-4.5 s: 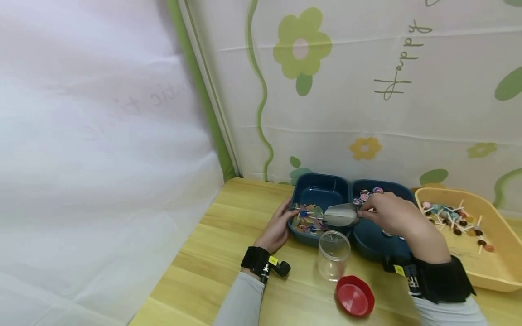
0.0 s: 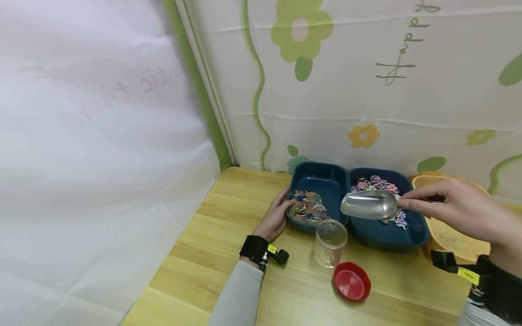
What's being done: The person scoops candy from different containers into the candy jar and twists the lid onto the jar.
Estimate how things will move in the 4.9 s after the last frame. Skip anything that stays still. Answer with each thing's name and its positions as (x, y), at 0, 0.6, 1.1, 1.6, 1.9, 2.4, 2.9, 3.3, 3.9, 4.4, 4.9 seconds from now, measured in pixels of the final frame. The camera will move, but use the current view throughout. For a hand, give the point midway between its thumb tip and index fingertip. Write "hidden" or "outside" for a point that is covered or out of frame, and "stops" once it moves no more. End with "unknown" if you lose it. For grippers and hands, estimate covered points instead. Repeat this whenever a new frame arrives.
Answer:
metal scoop: (372, 205) (314, 215) (316, 213) (310, 212) (311, 208) (310, 204) (320, 188) (346, 175) (382, 214) (383, 229) (382, 228)
pink lollipop: hidden hidden (306, 214) (295, 213) (293, 209) (293, 202) (306, 188) (354, 185) (390, 221) (390, 237) hidden
right hand: (403, 205) (330, 217) (333, 214) (331, 212) (333, 210) (332, 208) (344, 196) (378, 185) (424, 212) (416, 227) (415, 226)

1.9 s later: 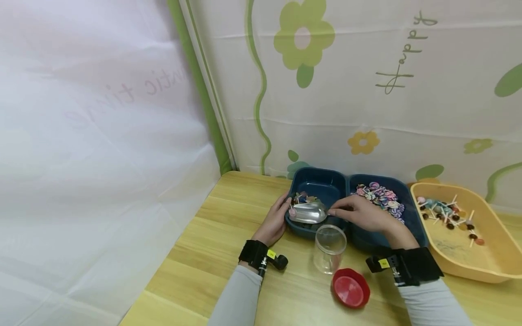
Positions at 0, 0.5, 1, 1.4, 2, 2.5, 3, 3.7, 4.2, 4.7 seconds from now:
metal scoop: (310, 213) (310, 208) (320, 193) (346, 180) (381, 219) (382, 234) (381, 233) (341, 212) (313, 215) (310, 214)
pink lollipop: (293, 213) (292, 206) (306, 192) (353, 190) (388, 226) (388, 242) hidden hidden hidden hidden
right hand: (332, 215) (331, 213) (343, 201) (376, 191) (422, 218) (414, 233) (413, 232) (360, 215) (330, 217) (329, 217)

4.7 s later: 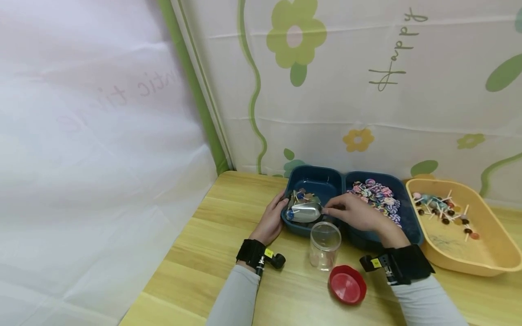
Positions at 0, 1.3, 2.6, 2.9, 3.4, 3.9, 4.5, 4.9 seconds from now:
metal scoop: (306, 212) (336, 183) (369, 224) (352, 213) (306, 216) (307, 217) (305, 212) (305, 207)
blue lollipop: (290, 215) (336, 189) hidden hidden hidden hidden hidden hidden
right hand: (325, 215) (367, 191) (400, 221) (379, 213) (324, 220) (324, 221) (325, 215) (327, 212)

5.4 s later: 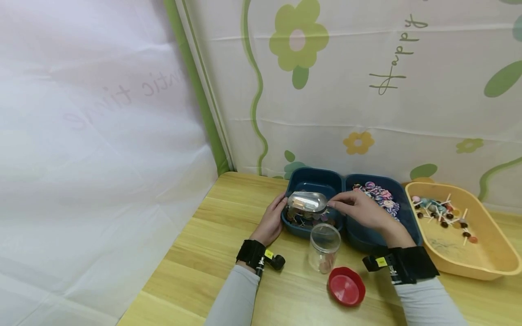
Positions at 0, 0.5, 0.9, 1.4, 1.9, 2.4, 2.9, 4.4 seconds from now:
metal scoop: (309, 202) (338, 186) (355, 194) (372, 227) (372, 231) (370, 226) (351, 214) (307, 215)
orange lollipop: (295, 203) (330, 189) (348, 198) (359, 232) hidden hidden hidden hidden
right hand: (331, 207) (367, 194) (390, 200) (408, 224) (407, 227) (407, 223) (375, 216) (326, 219)

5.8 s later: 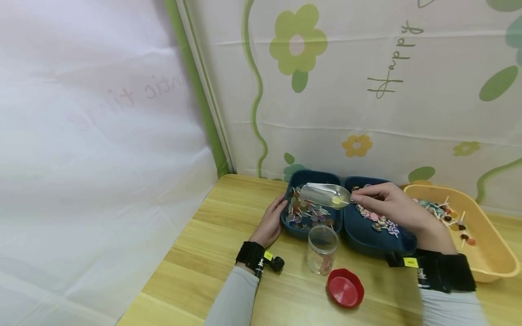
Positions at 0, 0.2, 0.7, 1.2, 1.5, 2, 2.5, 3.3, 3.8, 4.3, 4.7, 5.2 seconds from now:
metal scoop: (329, 196) (342, 200) (365, 232) (368, 229) (363, 214) (337, 215) (323, 219) (305, 219) (305, 215) (307, 210) stops
yellow lollipop: (337, 201) (352, 206) (368, 238) hidden hidden hidden hidden hidden hidden hidden hidden hidden
right hand: (357, 201) (374, 205) (396, 230) (402, 227) (389, 215) (351, 217) (333, 223) (320, 223) (326, 219) (329, 215) stops

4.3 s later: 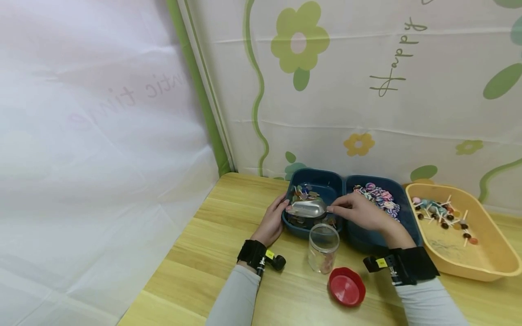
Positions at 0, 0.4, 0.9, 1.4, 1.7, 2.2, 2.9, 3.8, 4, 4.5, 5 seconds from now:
metal scoop: (308, 209) (307, 211) (308, 208) (317, 197) (326, 188) (344, 189) (368, 236) (353, 211) (333, 213) (308, 216) (309, 216)
pink lollipop: (290, 209) (289, 211) (292, 206) (298, 195) (316, 187) (352, 195) (374, 242) hidden hidden hidden hidden
right hand: (331, 214) (328, 215) (330, 214) (338, 204) (351, 197) (374, 196) (399, 231) (374, 214) (351, 216) (322, 222) (325, 220)

